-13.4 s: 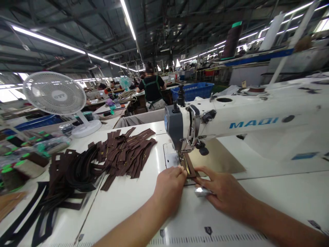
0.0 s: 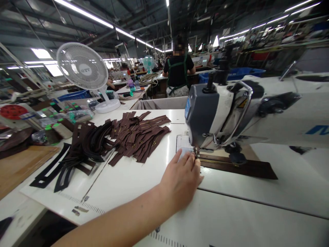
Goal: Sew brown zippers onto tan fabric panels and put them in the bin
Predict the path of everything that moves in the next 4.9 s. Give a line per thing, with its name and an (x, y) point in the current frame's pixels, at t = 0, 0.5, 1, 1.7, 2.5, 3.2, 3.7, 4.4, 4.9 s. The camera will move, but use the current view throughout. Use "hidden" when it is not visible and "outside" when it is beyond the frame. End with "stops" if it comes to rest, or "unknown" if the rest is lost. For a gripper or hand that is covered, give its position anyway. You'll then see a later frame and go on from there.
tan fabric panel with brown zipper: (234, 160) (236, 161) (242, 155) (239, 155) (245, 157) (246, 154) (246, 152) stops

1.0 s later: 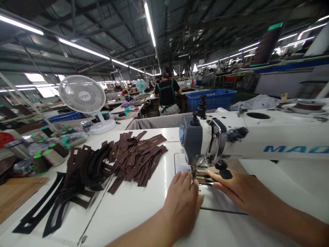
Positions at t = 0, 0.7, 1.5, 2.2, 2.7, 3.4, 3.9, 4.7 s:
tan fabric panel with brown zipper: (232, 169) (231, 169) (235, 170) (236, 168) (235, 166) (236, 166) (234, 165) (244, 197)
silver thread snips: (210, 181) hidden hidden hidden hidden hidden hidden (211, 201)

